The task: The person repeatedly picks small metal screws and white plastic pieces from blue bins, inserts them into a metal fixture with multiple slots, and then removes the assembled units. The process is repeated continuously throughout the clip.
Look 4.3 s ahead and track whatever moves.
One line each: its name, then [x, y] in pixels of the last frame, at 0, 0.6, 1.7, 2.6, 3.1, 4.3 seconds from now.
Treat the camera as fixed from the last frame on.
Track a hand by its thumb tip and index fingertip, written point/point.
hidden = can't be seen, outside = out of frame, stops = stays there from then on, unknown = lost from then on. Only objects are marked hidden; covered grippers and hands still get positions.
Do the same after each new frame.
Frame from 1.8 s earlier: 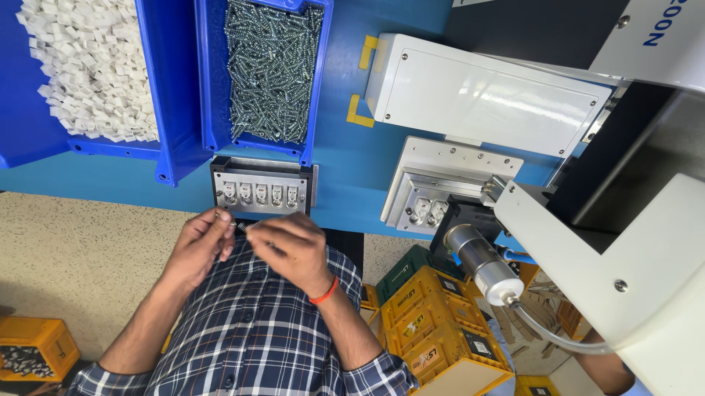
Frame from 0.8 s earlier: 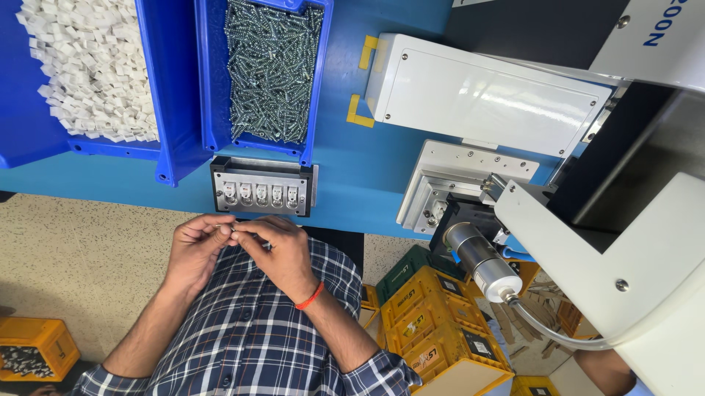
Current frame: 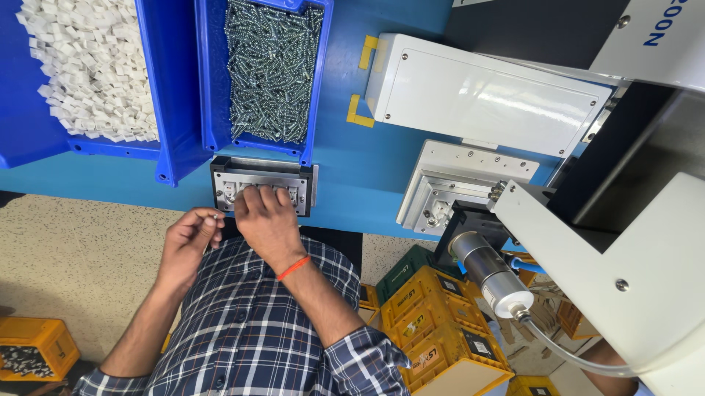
handful of small white plastic pieces: hidden hidden hidden [105, 95] [163, 227] [128, 200]
left hand: [213, 219]/[223, 218] [215, 216]/[222, 213] [159, 121]/[141, 85] [87, 77]/[101, 79] [166, 232]/[184, 205] [131, 198]/[136, 196]
right hand: [247, 209]/[246, 199] [244, 206]/[243, 198] [233, 204]/[233, 201] [248, 240]/[257, 227] [174, 259]/[177, 224] [294, 198]/[294, 190]

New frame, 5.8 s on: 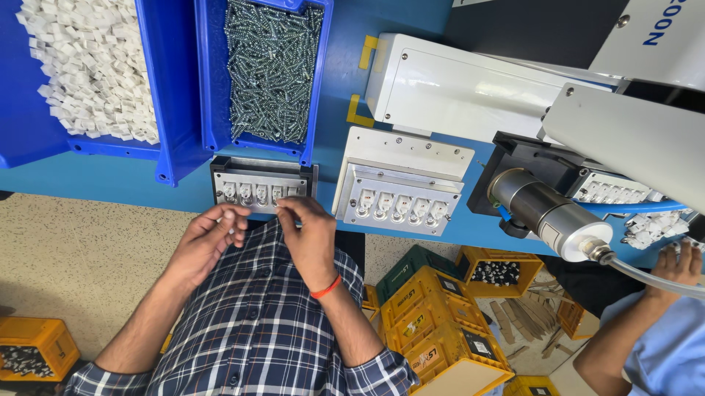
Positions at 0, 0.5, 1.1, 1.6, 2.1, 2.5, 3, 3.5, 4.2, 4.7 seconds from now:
handful of small white plastic pieces: [228, 221] [217, 229] [228, 221] [229, 218] [207, 223] [208, 225] [207, 221] [204, 219] [189, 219] [195, 225]
left hand: [231, 215]/[251, 212] [212, 217]/[230, 216] [229, 224]/[236, 209] [231, 223]/[240, 210] [210, 223]/[223, 215] [203, 220]/[220, 213] [204, 221]/[221, 205] [205, 212]/[222, 205] [187, 213]/[202, 211] [196, 225]/[203, 210]
right hand: [279, 209]/[278, 203] [278, 197]/[276, 190] [278, 193]/[277, 188] [253, 222]/[246, 214] [263, 195]/[261, 189] [262, 190]/[258, 186] [251, 201]/[245, 196] [247, 208]/[239, 202] [246, 191]/[244, 188] [208, 232]/[206, 214]

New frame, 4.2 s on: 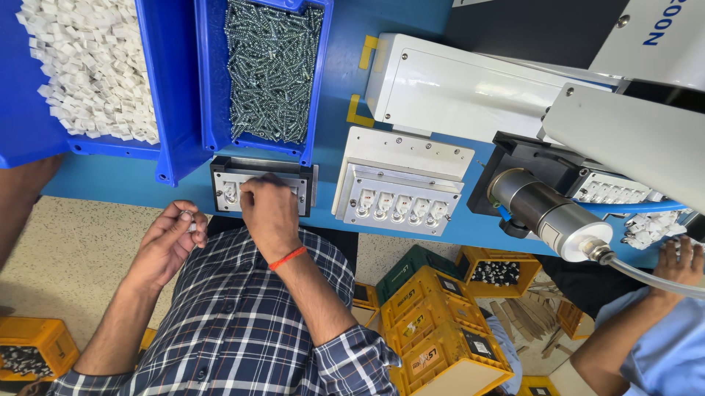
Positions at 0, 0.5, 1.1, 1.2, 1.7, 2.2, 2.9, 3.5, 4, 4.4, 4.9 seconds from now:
five-slot metal fixture plate: [260, 194] [260, 194] [260, 194] [260, 194] [260, 194] [260, 194] [260, 194] [260, 194] [256, 200] [424, 243] [490, 227]
bunch of assembled white plastic units: hidden hidden hidden hidden [264, 196] [199, 203] [192, 213] [84, 202] hidden hidden hidden
left hand: [186, 214]/[201, 212] [195, 225]/[203, 210] [66, 167]/[57, 157] [80, 172]/[74, 166] [200, 213]/[197, 199] [220, 219]/[212, 194] [173, 210]/[190, 213] [56, 192]/[83, 182] outside [282, 242]/[270, 237] [406, 201]/[412, 187]
right hand: [245, 192]/[243, 188] [206, 232]/[205, 214] [227, 195]/[223, 189] [226, 193]/[222, 187] [231, 188]/[229, 183] [264, 218]/[272, 194] [289, 200]/[284, 188] [129, 232]/[91, 217] [251, 199]/[243, 174] [419, 247]/[435, 235] [496, 241]/[526, 225]

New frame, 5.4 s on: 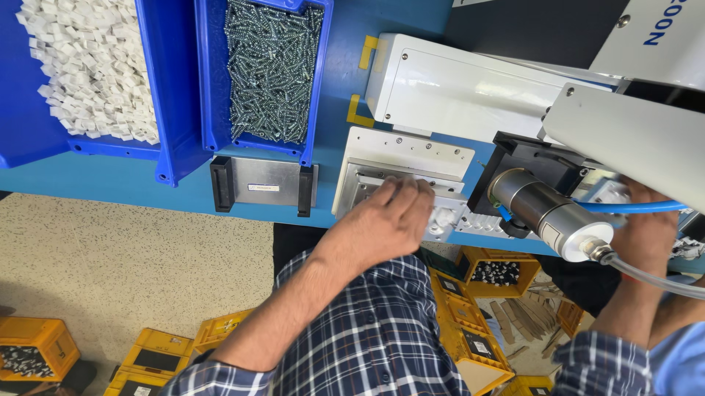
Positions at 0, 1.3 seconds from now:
five-slot metal fixture plate: [419, 213] [266, 202]
five-slot metal fixture plate: [608, 196] [392, 209]
left hand: [407, 196]/[420, 182] [262, 230]/[262, 182]
right hand: [599, 210]/[626, 186] [378, 236]/[381, 175]

